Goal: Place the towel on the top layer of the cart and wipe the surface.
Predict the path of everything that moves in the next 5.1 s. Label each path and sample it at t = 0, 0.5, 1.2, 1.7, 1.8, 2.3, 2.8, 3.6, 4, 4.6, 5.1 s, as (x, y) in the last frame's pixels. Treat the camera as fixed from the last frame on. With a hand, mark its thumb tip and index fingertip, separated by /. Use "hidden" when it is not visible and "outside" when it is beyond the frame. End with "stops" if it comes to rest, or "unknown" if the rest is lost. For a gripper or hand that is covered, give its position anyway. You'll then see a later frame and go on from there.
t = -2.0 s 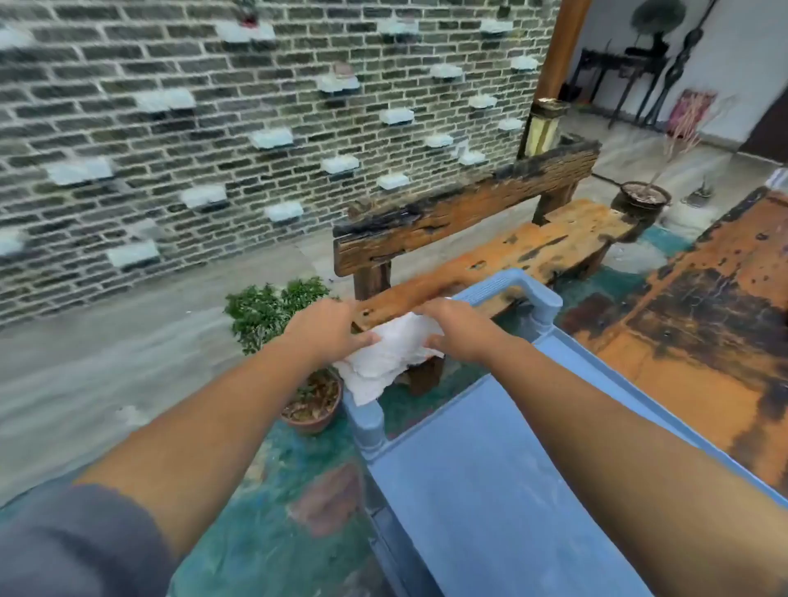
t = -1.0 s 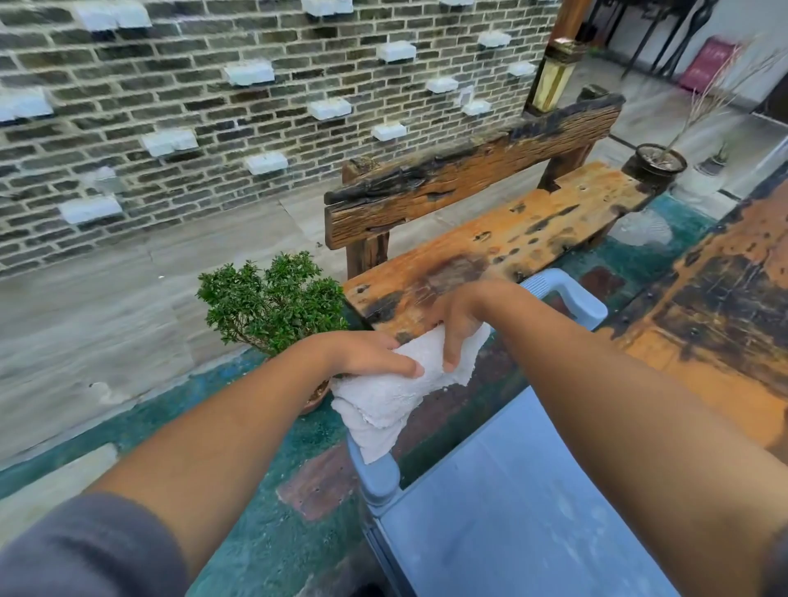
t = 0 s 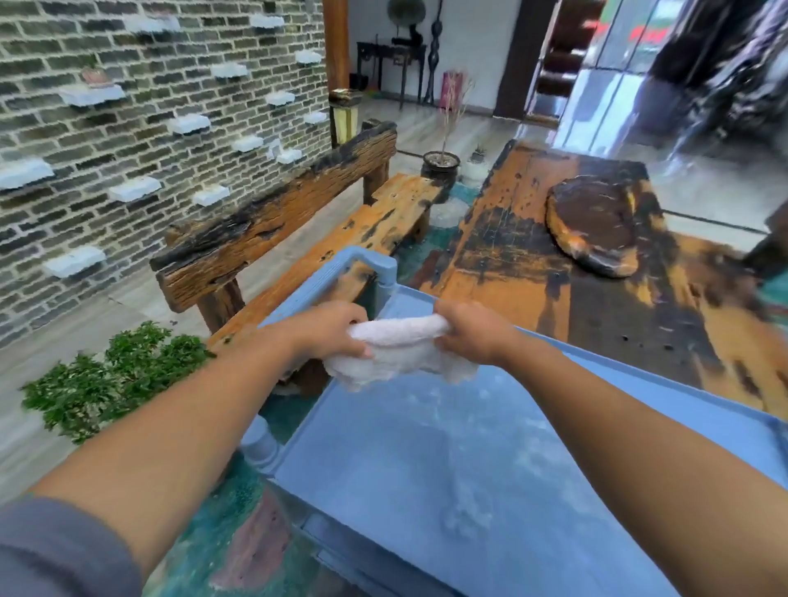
white towel: (401, 351) (454, 420) (405, 489) (407, 480) (409, 480) (408, 486) (407, 486) (409, 435) (475, 403) (513, 375) (516, 436)
left hand: (371, 353)/(361, 340) (410, 389)/(416, 382) (373, 437)/(370, 425) (420, 368)/(428, 354) (425, 362)/(437, 345) (449, 357)/(470, 341) (450, 353)/(476, 344) (455, 348)/(478, 339) (459, 344)/(480, 339) (465, 346)/(474, 330) (467, 349)/(472, 330)
right hand: (438, 336)/(440, 328) (506, 426)/(512, 422) (451, 493)/(461, 484) (385, 499)/(381, 457) (376, 504)/(368, 464) (384, 504)/(365, 470) (391, 498)/(369, 471) (379, 435)/(379, 399) (448, 392)/(452, 366) (484, 355)/(495, 335) (477, 423)/(492, 393)

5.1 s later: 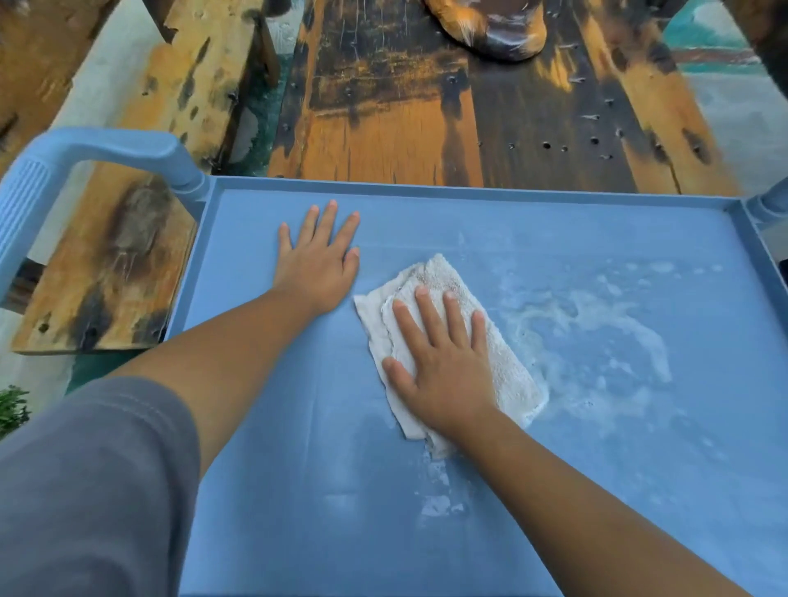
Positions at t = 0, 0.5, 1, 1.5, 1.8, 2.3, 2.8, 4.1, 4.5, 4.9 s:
white towel: (446, 354) (465, 439) (470, 426) (476, 294) (480, 261) (485, 343) (478, 444) (540, 341) (539, 271) (544, 264)
left hand: (350, 247)/(350, 213) (370, 312)/(361, 276) (380, 342)/(371, 299) (396, 360)/(393, 312) (402, 367)/(398, 316) (392, 357)/(395, 310) (409, 383)/(422, 334) (441, 368)/(437, 320) (450, 378)/(456, 332) (450, 375)/(456, 329)
right hand: (390, 359)/(401, 304) (403, 467)/(416, 388) (408, 456)/(407, 381) (424, 307)/(423, 253) (428, 262)/(438, 215) (422, 338)/(458, 288) (407, 440)/(446, 376) (483, 337)/(498, 282) (489, 247)/(525, 214) (500, 260)/(509, 210)

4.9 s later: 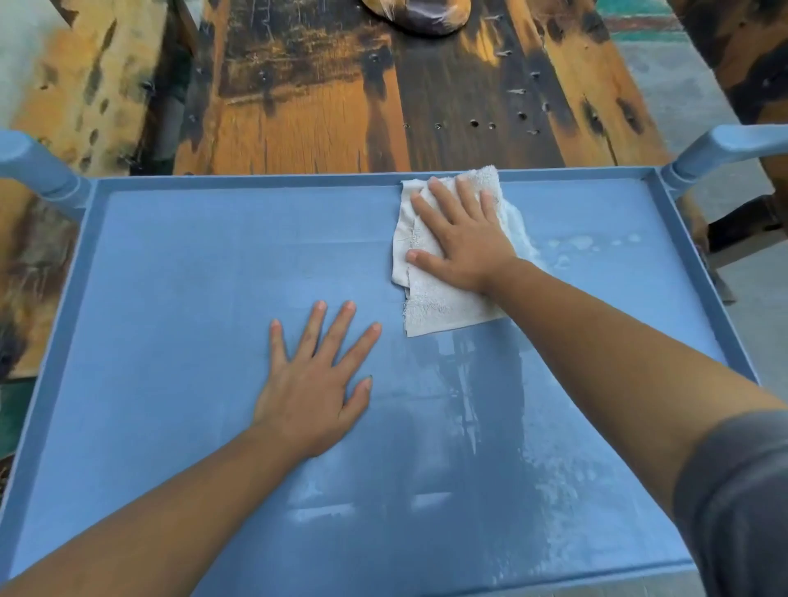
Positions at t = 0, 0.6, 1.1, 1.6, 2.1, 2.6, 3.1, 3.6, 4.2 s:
white towel: (458, 251) (507, 300) (524, 449) (533, 474) (547, 369) (546, 254) (578, 268) (594, 405) (558, 462)
left hand: (363, 378)/(369, 328) (379, 368)/(377, 316) (380, 363)/(379, 313) (448, 380)/(443, 331) (458, 383)/(461, 332) (471, 331)/(466, 282) (473, 326)/(466, 277) (477, 332)/(470, 288) (483, 392)/(476, 342)
right hand: (411, 251)/(420, 197) (450, 290)/(488, 244) (463, 445)/(497, 371) (468, 499)/(503, 405) (502, 396)/(494, 320) (501, 258)/(511, 205) (527, 252)/(572, 221) (534, 392)/(585, 341) (487, 454)/(550, 397)

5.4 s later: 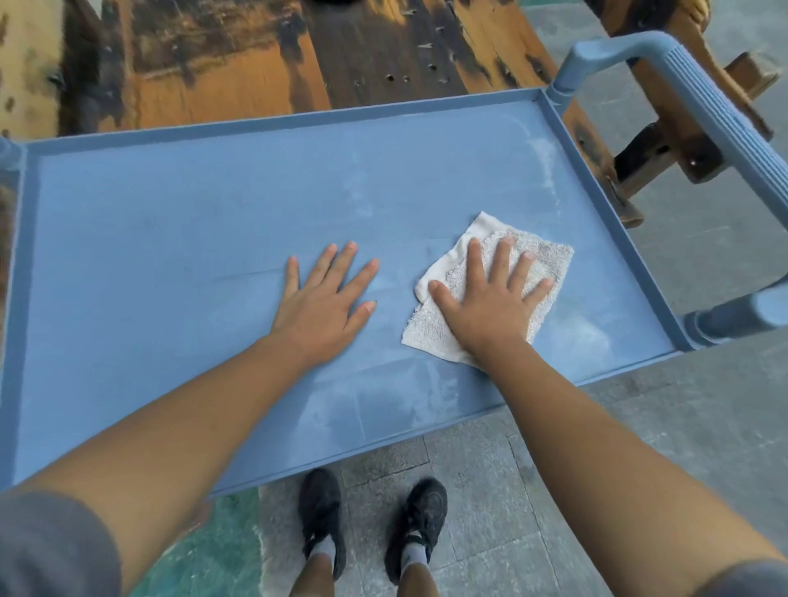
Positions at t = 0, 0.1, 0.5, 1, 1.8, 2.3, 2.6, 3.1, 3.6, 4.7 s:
white towel: (489, 292) (478, 294) (380, 347) (476, 337) (496, 240) (490, 156) (516, 197) (592, 334) (595, 342) (410, 353)
left hand: (367, 299)/(369, 260) (341, 299)/(345, 262) (322, 303)/(326, 265) (328, 303)/(325, 261) (419, 251)/(417, 218) (424, 252)/(420, 218) (429, 248)/(424, 214) (428, 249)/(423, 215) (409, 325)/(404, 283) (334, 340)/(333, 298)
right hand: (436, 281)/(478, 242) (427, 283)/(467, 245) (321, 352)/(355, 301) (434, 362)/(440, 303) (455, 244)/(459, 197) (452, 144)/(481, 118) (475, 193)/(517, 166) (550, 345)/(605, 304) (549, 343)/(616, 314) (362, 393)/(378, 316)

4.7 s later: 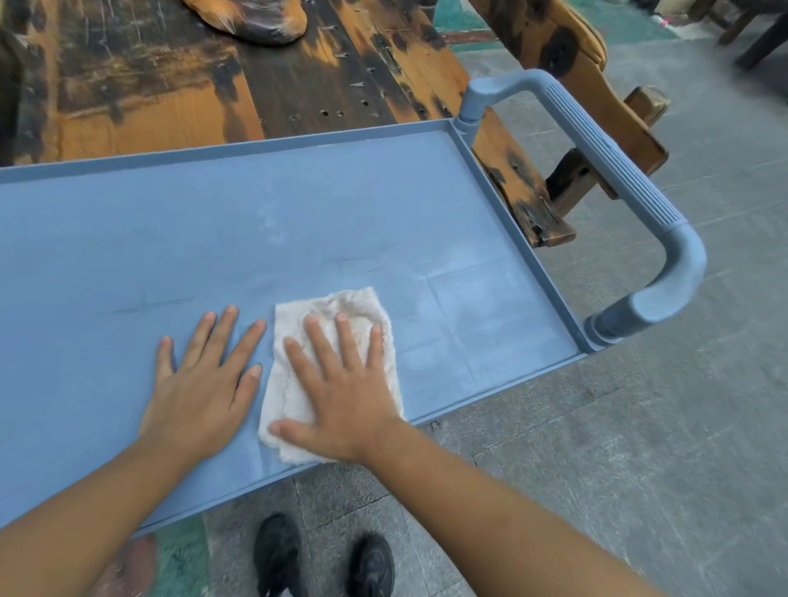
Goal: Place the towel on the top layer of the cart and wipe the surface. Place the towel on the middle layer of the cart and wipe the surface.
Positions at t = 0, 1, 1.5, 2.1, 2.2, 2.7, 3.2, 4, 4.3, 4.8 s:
white towel: (330, 373) (506, 327) (440, 368) (177, 462) (152, 480) (156, 487) (108, 581) (198, 520) (206, 485) (199, 494)
left hand: (250, 366)/(251, 324) (267, 368)/(255, 321) (260, 365)/(250, 319) (133, 453)/(137, 398) (123, 468)/(118, 418) (114, 494)/(83, 485) outside (164, 519)/(157, 514) (164, 474)/(158, 463) (149, 394)/(147, 377)
right hand: (278, 419)/(296, 337) (466, 331)/(507, 295) (384, 365)/(453, 344) (135, 512)/(167, 479) (150, 491)/(147, 500) (181, 459)/(152, 404) (174, 539)/(183, 539) (231, 487)/(229, 490) (228, 460)/(243, 453) (191, 498)/(161, 492)

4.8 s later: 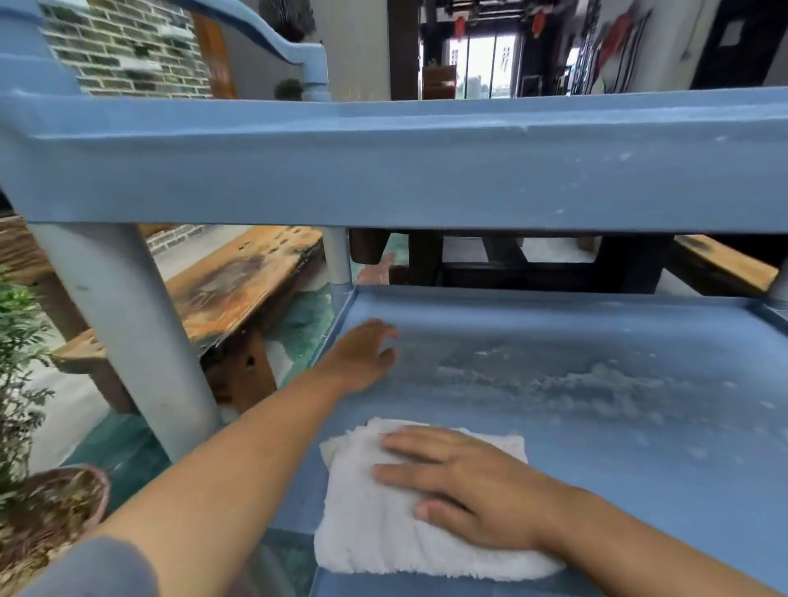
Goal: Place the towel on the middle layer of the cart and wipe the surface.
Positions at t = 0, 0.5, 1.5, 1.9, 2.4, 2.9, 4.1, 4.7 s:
white towel: (425, 501) (427, 470) (501, 331) (489, 366) (522, 465) (538, 481) (591, 334) (612, 420)
left hand: (395, 347)/(396, 335) (394, 364)/(410, 343) (419, 380)/(422, 347) (408, 365)/(417, 343) (402, 364)/(396, 353) (483, 394)/(477, 372) (516, 411)/(501, 373) (508, 397)/(501, 365)
right hand: (413, 500)/(375, 462) (414, 496)/(378, 443) (473, 326)/(486, 309) (458, 370)/(449, 347) (493, 492)/(463, 442) (523, 525)/(483, 467) (558, 328)/(556, 312) (587, 442)/(559, 395)

